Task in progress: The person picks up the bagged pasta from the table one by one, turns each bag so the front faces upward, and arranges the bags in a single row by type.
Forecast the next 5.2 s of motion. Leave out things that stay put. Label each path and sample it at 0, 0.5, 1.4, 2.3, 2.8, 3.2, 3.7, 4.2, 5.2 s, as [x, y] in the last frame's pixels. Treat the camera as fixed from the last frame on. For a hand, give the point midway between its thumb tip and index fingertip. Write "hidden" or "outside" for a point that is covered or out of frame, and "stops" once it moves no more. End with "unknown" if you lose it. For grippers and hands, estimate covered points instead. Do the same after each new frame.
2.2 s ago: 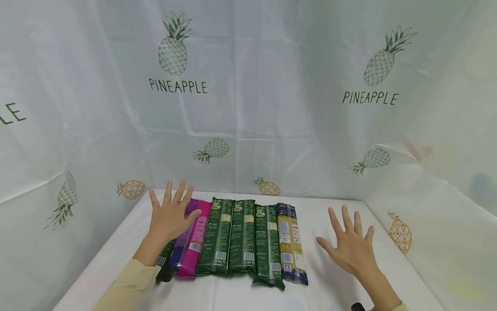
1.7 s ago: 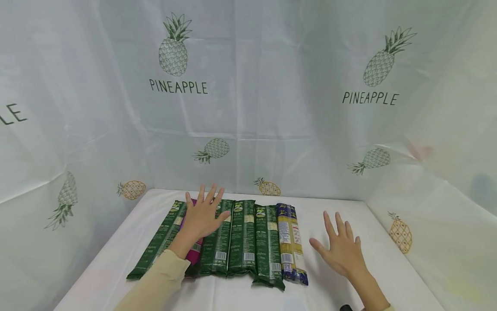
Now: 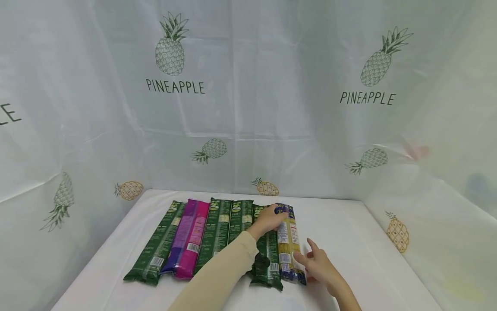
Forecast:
yellow and blue spaghetti bag: [289, 242] [289, 241] [289, 239] [287, 232] [269, 233] [261, 232] stops
left hand: [285, 211] [281, 216] [290, 217] [285, 206] [266, 207] [255, 204] [252, 205] [256, 206] [260, 207]
right hand: [303, 249] [295, 258] [296, 257] [291, 249] [273, 252] [266, 247] stops

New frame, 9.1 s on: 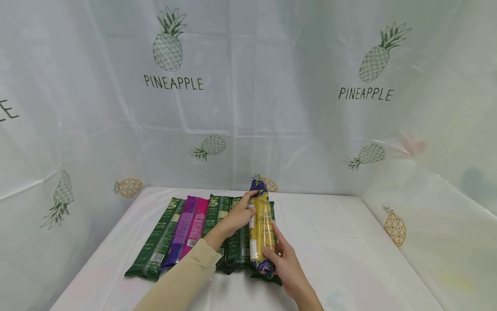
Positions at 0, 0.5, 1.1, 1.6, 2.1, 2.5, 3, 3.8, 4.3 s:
yellow and blue spaghetti bag: [261, 226] [261, 226] [260, 228] [258, 228] [260, 228] [262, 228] [263, 230] [285, 236] [312, 241]
left hand: [257, 200] [258, 196] [258, 200] [254, 197] [256, 198] [257, 197] [258, 200] [278, 208] [304, 217]
right hand: [270, 237] [269, 240] [265, 241] [271, 235] [269, 238] [270, 239] [270, 241] [293, 246] [323, 253]

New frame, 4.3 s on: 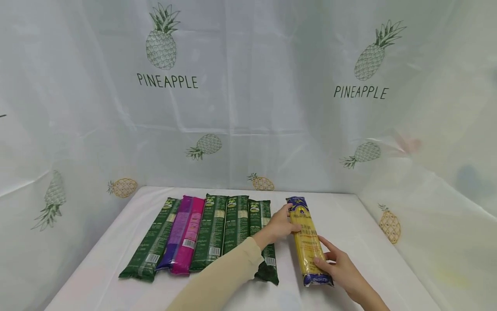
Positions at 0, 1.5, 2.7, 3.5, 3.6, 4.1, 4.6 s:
yellow and blue spaghetti bag: [308, 240] [320, 239] [322, 235] stops
left hand: [300, 216] [316, 223] [314, 221] [291, 210] [281, 207] [213, 197] [178, 203]
right hand: [319, 251] [333, 250] [337, 247] [310, 249] [301, 250] [255, 244] [219, 238]

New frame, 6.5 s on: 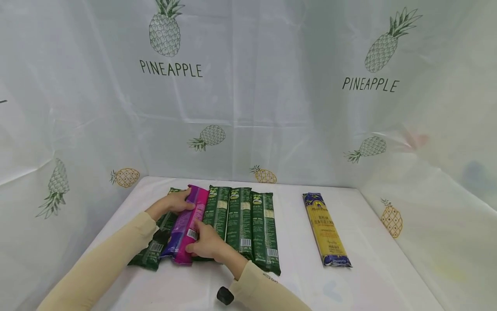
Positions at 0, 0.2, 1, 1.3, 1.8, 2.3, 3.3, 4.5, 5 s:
pink and purple spaghetti bag: [187, 224] [187, 223] [189, 215] [203, 210] [232, 217] [248, 221] [259, 219] [263, 214] [264, 212]
left hand: [189, 199] [190, 199] [190, 185] [198, 179] [231, 184] [245, 190] [259, 191] [259, 189] [264, 187]
right hand: [187, 236] [187, 236] [193, 229] [211, 223] [240, 229] [255, 233] [266, 230] [269, 224] [269, 222]

